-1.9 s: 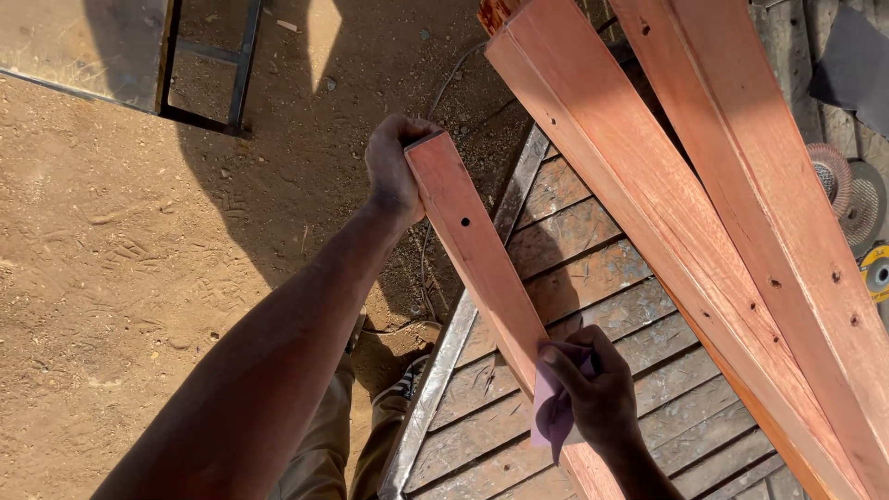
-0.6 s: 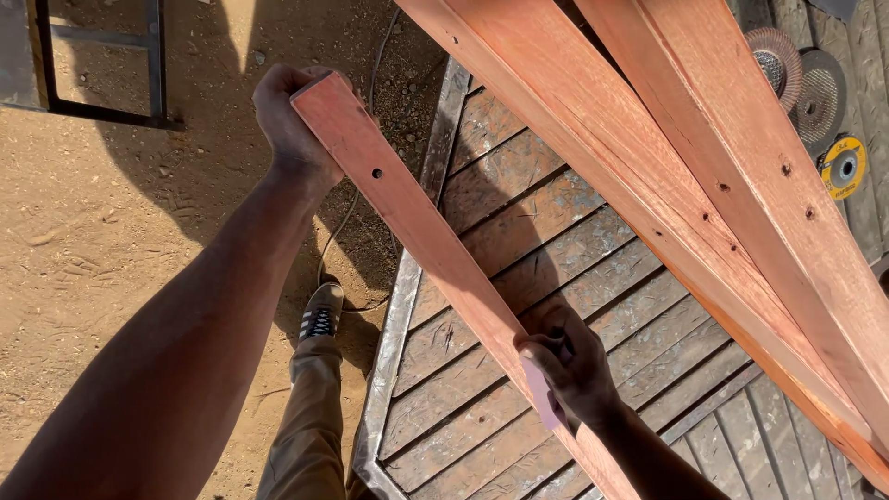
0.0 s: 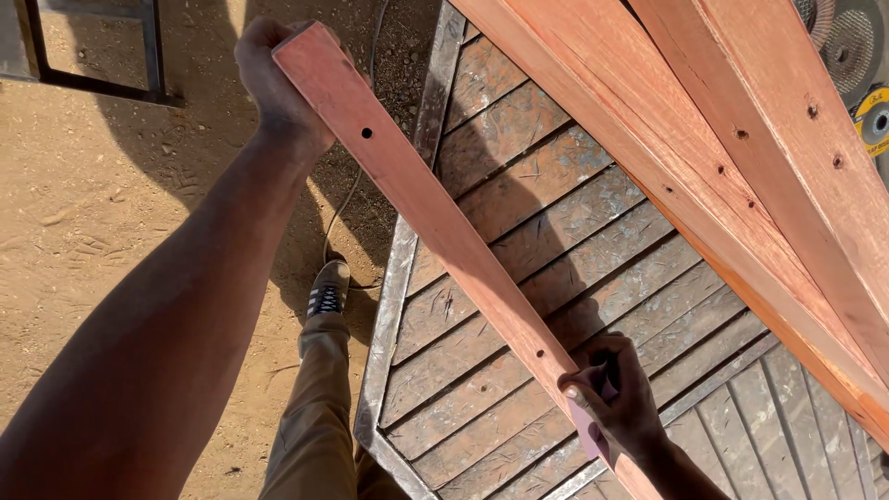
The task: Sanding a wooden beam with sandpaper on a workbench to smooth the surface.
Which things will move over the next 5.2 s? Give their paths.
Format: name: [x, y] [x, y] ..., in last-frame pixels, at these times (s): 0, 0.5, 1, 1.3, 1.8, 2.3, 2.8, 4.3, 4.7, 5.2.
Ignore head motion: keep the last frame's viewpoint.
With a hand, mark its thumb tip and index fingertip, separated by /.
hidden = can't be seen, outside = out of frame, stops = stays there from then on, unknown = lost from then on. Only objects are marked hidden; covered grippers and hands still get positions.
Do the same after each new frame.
narrow reddish wooden beam with holes: [507, 312] [492, 299] [486, 317] [476, 284] [439, 273] [442, 280] [421, 254] [424, 268] [429, 269] [476, 345]
folded purple sandpaper: [590, 417] [543, 373] [526, 399] [517, 348] [502, 346] [512, 371] [480, 326] [492, 391] [479, 365] [418, 280]
left hand: [289, 37]/[316, 48] [293, 39]/[311, 51] [295, 40]/[316, 51] [293, 37]/[319, 48] outside outside [246, 1]/outside [238, 6]/outside outside outside
right hand: [553, 379]/[579, 343] [503, 347]/[536, 307] [485, 357]/[523, 310] [486, 342]/[516, 294] [472, 326]/[513, 297] [499, 327]/[503, 325] [455, 267]/[462, 280] [463, 347]/[502, 312] [454, 345]/[494, 307] [377, 279]/[412, 199]

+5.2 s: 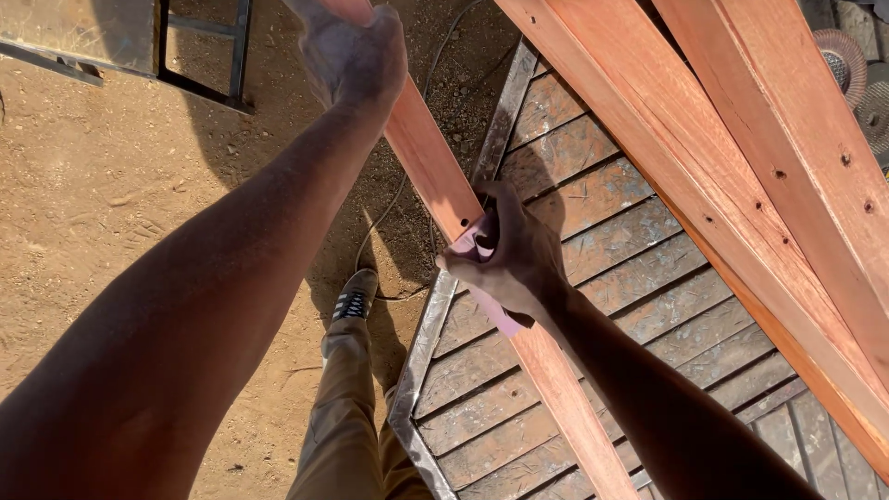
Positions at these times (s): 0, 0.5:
narrow reddish wooden beam with holes: [525, 340] [495, 271]
folded purple sandpaper: [482, 271] [550, 388]
right hand: [446, 266]/[485, 199] [523, 354]/[553, 320]

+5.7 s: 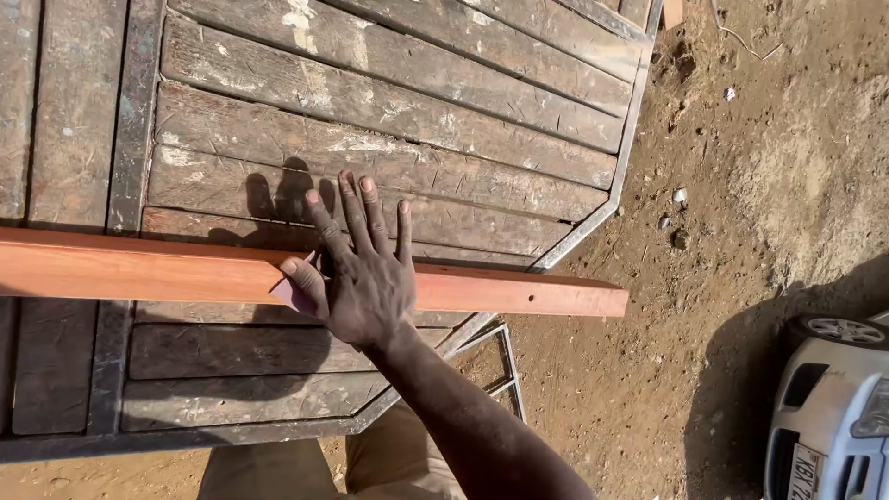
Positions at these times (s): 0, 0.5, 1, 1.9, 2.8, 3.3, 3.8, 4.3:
narrow reddish wooden beam with holes: hidden hidden [85, 261] outside outside outside outside [189, 207]
folded purple sandpaper: [297, 285] [600, 276] [254, 278] [410, 488] [499, 474] [378, 478] [564, 286] [562, 220]
right hand: [285, 262]/[310, 191] [622, 241]/[652, 236] [243, 254]/[301, 208] [465, 439]/[454, 457] [490, 461]/[479, 461] outside/[391, 461] [562, 265]/[549, 256] [539, 220]/[560, 213]

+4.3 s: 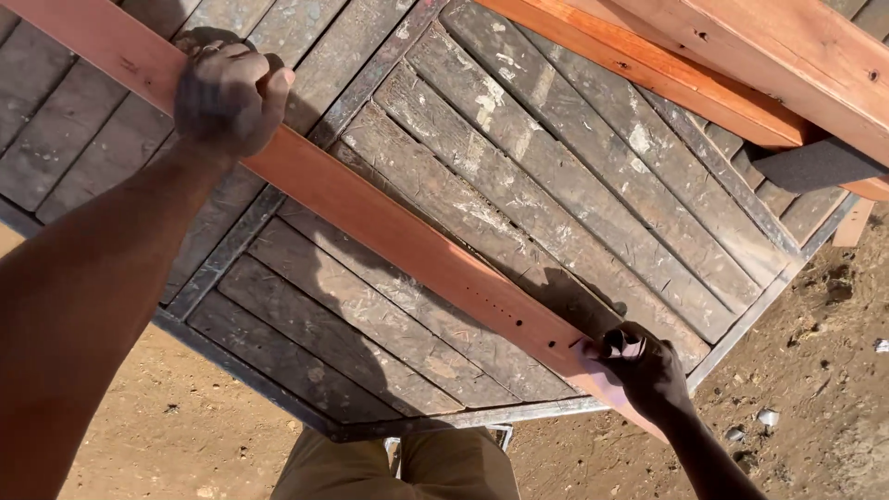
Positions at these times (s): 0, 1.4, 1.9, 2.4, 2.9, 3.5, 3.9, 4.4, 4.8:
narrow reddish wooden beam with holes: [320, 182] [312, 178] [297, 169] [289, 167] [286, 169] [289, 165] [293, 166] [293, 162] [278, 160]
folded purple sandpaper: [606, 364] [439, 235] [380, 196] [348, 177] [323, 149] [345, 194] [403, 237] [455, 280] [361, 229]
left hand: [283, 72]/[267, 81] [278, 77]/[264, 93] [267, 76]/[260, 87] [263, 75]/[256, 87] [260, 71]/[258, 86] [260, 70]/[255, 84] [260, 73]/[257, 81] [260, 68]/[259, 79] [243, 70]/[239, 83]
right hand: [584, 351]/[608, 356] [415, 226]/[454, 232] [346, 184]/[381, 185] [313, 161]/[351, 160] [284, 137]/[298, 136] [306, 198]/[341, 151] [377, 243]/[394, 233] [428, 284]/[444, 268] [339, 234]/[365, 203]

